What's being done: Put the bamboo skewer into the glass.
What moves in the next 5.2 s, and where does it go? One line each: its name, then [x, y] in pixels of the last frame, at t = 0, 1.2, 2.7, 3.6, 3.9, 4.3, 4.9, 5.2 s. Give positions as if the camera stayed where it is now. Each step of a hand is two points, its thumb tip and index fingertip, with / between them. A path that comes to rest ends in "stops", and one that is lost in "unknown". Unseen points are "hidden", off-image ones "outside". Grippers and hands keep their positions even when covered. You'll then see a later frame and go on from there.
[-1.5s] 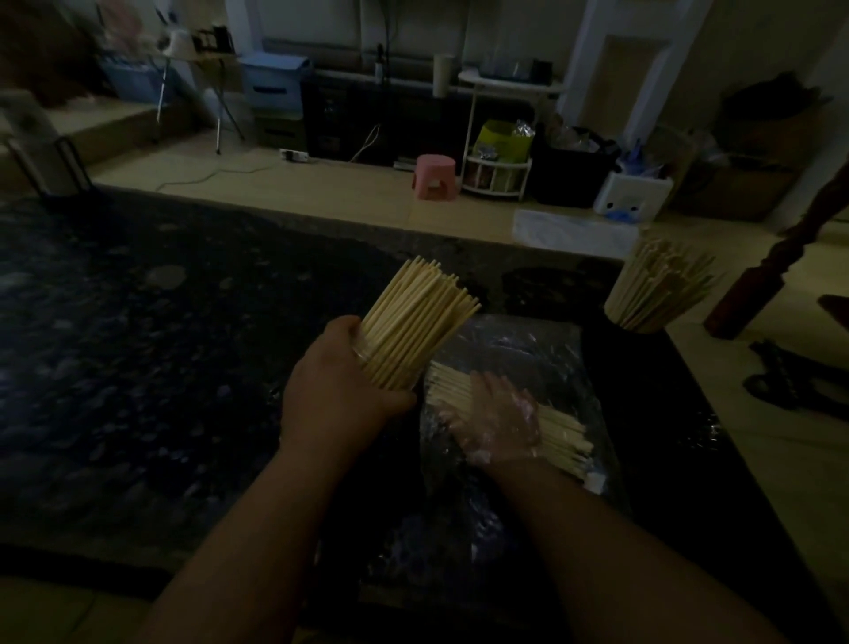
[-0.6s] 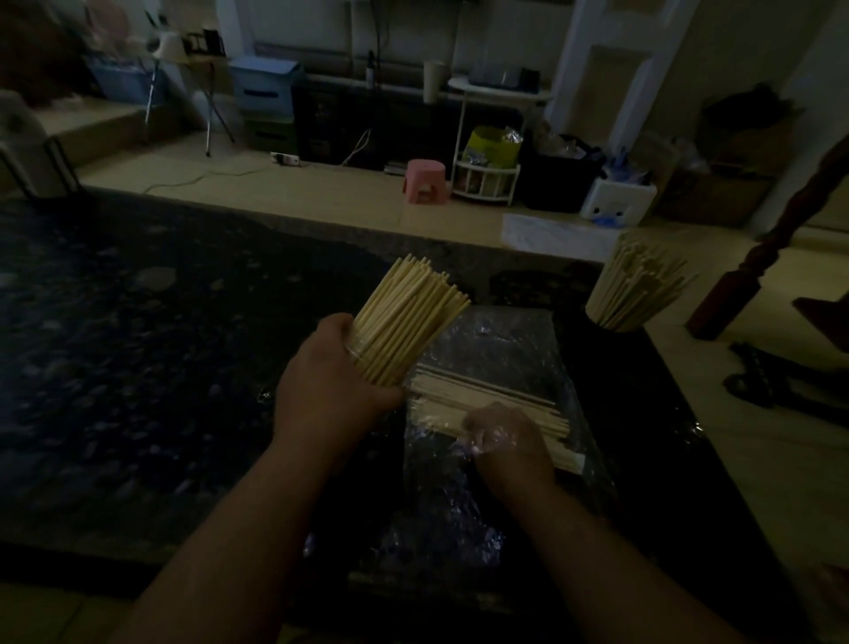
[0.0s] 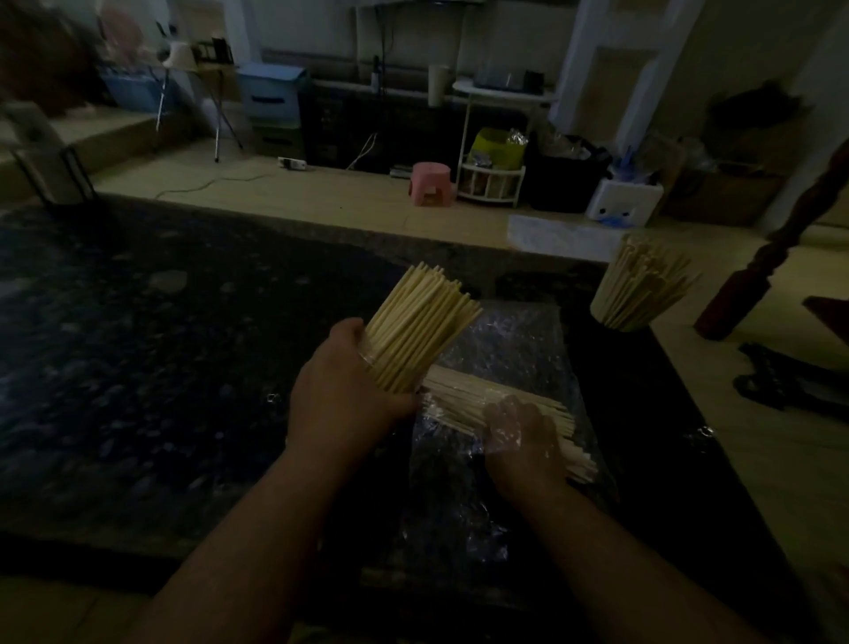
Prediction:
clear glass filled with bamboo skewers: [370, 394] [373, 407] [388, 418] [388, 417] [371, 404] [363, 395] stops
small bunch of bamboo skewers: [508, 436] [577, 391] [511, 386] hidden hidden hidden hidden hidden
left hand: [422, 396]/[361, 312] [413, 439]/[372, 349] [431, 456]/[432, 363] [431, 458]/[430, 363] [417, 436]/[398, 346] [401, 428]/[372, 340] [407, 427]/[380, 343] [407, 425]/[378, 341]
right hand: [482, 430]/[484, 409] [547, 363]/[550, 392] [560, 340]/[538, 355] [498, 353]/[494, 326] [528, 374]/[520, 359] [490, 452]/[496, 478] [462, 451]/[472, 402] [485, 446]/[482, 415]

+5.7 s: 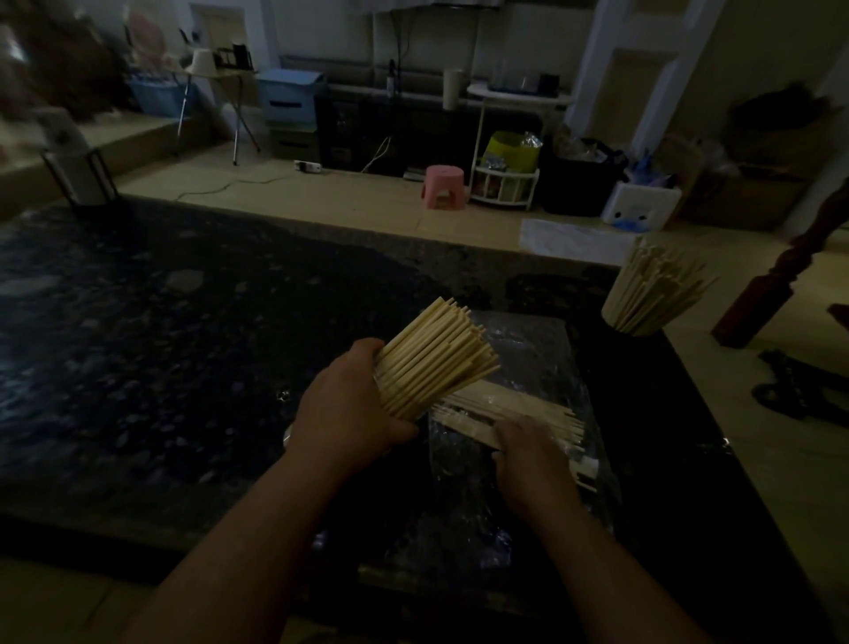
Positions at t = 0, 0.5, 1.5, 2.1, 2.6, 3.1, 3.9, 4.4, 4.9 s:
clear glass filled with bamboo skewers: [379, 394] [382, 396] [373, 389] [384, 411] [383, 412] [392, 419] [396, 422] [396, 422] [389, 407]
small bunch of bamboo skewers: [511, 442] [520, 455] [539, 463] [577, 382] [573, 370] [527, 391] [506, 394] hidden hidden
left hand: [417, 426]/[388, 340] [420, 428]/[390, 343] [408, 420]/[367, 339] [424, 453]/[408, 359] [424, 456]/[414, 365] [430, 463]/[430, 371] [434, 463]/[439, 368] [433, 463]/[435, 369] [428, 447]/[416, 346]
right hand: [494, 448]/[492, 428] [501, 455]/[497, 458] [500, 456]/[510, 450] [556, 352]/[559, 374] [555, 338]/[533, 362] [486, 371]/[488, 361] [612, 341]/[609, 326] [501, 361]/[498, 340] [542, 349]/[521, 333]

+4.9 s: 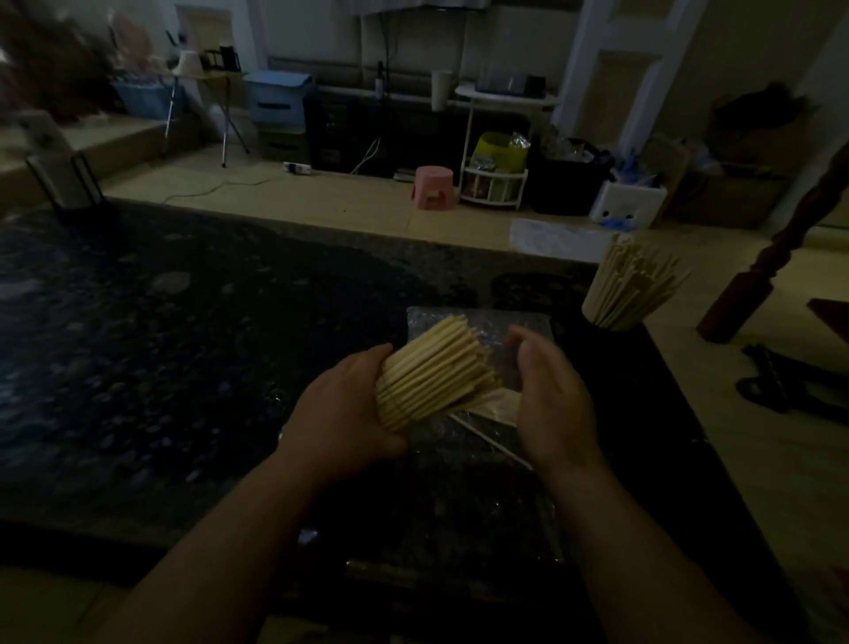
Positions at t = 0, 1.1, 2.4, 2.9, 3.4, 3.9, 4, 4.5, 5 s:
clear glass filled with bamboo skewers: [371, 402] [366, 378] [363, 385] [363, 395] [364, 403] [372, 410] [374, 410] [386, 417] [383, 415]
small bunch of bamboo skewers: hidden [496, 417] [538, 446] [600, 344] [566, 355] [538, 368] [538, 368] [507, 376] [461, 393]
left hand: [410, 441]/[398, 343] [409, 405]/[378, 322] [401, 411]/[371, 324] [402, 432]/[389, 344] [403, 439]/[400, 356] [409, 448]/[413, 363] [411, 451]/[417, 361] [421, 463]/[429, 364] [417, 459]/[425, 365]
right hand: [518, 343]/[498, 328] [481, 429]/[487, 399] [519, 452]/[537, 461] [568, 316]/[574, 368] [505, 329]/[506, 338] [498, 349]/[504, 360] [504, 346]/[506, 355] [459, 362]/[506, 346] [520, 349]/[514, 332]

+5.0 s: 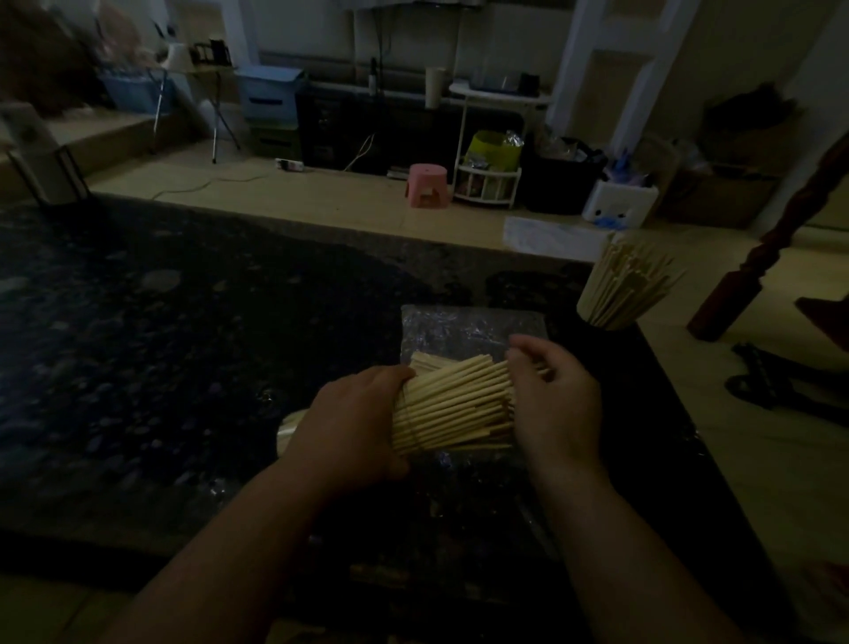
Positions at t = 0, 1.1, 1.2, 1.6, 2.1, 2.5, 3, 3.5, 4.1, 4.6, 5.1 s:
clear glass filled with bamboo skewers: [378, 416] [354, 389] [352, 388] [356, 385] [362, 379] [360, 379] [364, 381] [363, 388] [356, 392] [360, 397] [352, 395]
small bunch of bamboo skewers: hidden hidden hidden hidden hidden [484, 402] [486, 411] [503, 458] [574, 407] [569, 337] [597, 350]
left hand: [413, 460]/[421, 365] [393, 417]/[372, 341] [395, 416]/[369, 339] [400, 409]/[367, 330] [404, 399]/[370, 324] [403, 397]/[365, 321] [408, 402]/[373, 326] [412, 412]/[362, 322] [394, 425]/[371, 335] [393, 437]/[381, 346] [384, 434]/[368, 347]
right hand: [517, 349]/[511, 332] [502, 429]/[510, 452] [496, 449]/[509, 469] [469, 447]/[489, 408] [465, 401]/[471, 391] [468, 401]/[472, 389] [462, 421]/[472, 410] [484, 462]/[488, 458] [530, 389]/[551, 419] [532, 324]/[551, 352] [589, 314]/[556, 340]

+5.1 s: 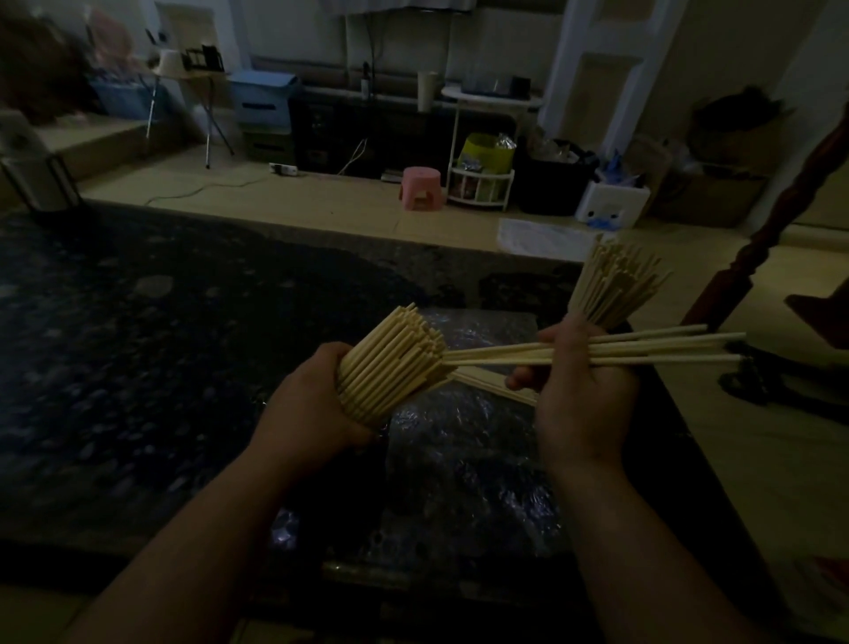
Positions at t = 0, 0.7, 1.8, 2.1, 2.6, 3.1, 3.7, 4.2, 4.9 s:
clear glass filled with bamboo skewers: [345, 397] [349, 401] [363, 412] [354, 409] [354, 407] [347, 394] [347, 380] stops
small bunch of bamboo skewers: [584, 349] [564, 355] [477, 380] hidden hidden hidden hidden hidden hidden
left hand: [377, 436]/[361, 349] [378, 445]/[372, 354] [389, 454]/[395, 368] [386, 446]/[382, 359] [387, 440]/[378, 353] [379, 391]/[335, 334] [381, 411]/[347, 327] stops
right hand: [576, 314]/[544, 340] [550, 322]/[529, 350] [533, 335]/[508, 351] [479, 347]/[501, 305] [465, 369]/[464, 326] [484, 442]/[479, 460] [461, 430]/[502, 398] [465, 382]/[483, 351] [480, 383]/[479, 378]

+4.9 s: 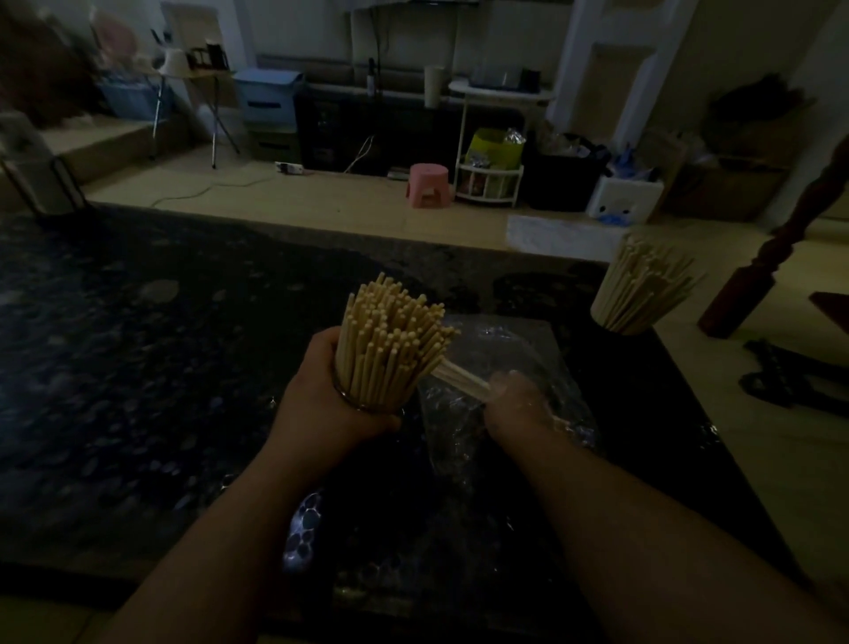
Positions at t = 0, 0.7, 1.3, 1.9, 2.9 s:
clear glass filled with bamboo skewers: [363, 390] [368, 390] [374, 410] [369, 403] [357, 396]
small bunch of bamboo skewers: [504, 402] [519, 432] [547, 508] [593, 417] [532, 426]
left hand: [395, 427]/[363, 338] [403, 429]/[367, 336] [417, 440]/[377, 340] [412, 455]/[378, 360] [400, 440]/[383, 369]
right hand: [498, 391]/[496, 386] [495, 428]/[498, 396] [501, 499]/[519, 500] [533, 380]/[526, 398] [476, 380]/[445, 392]

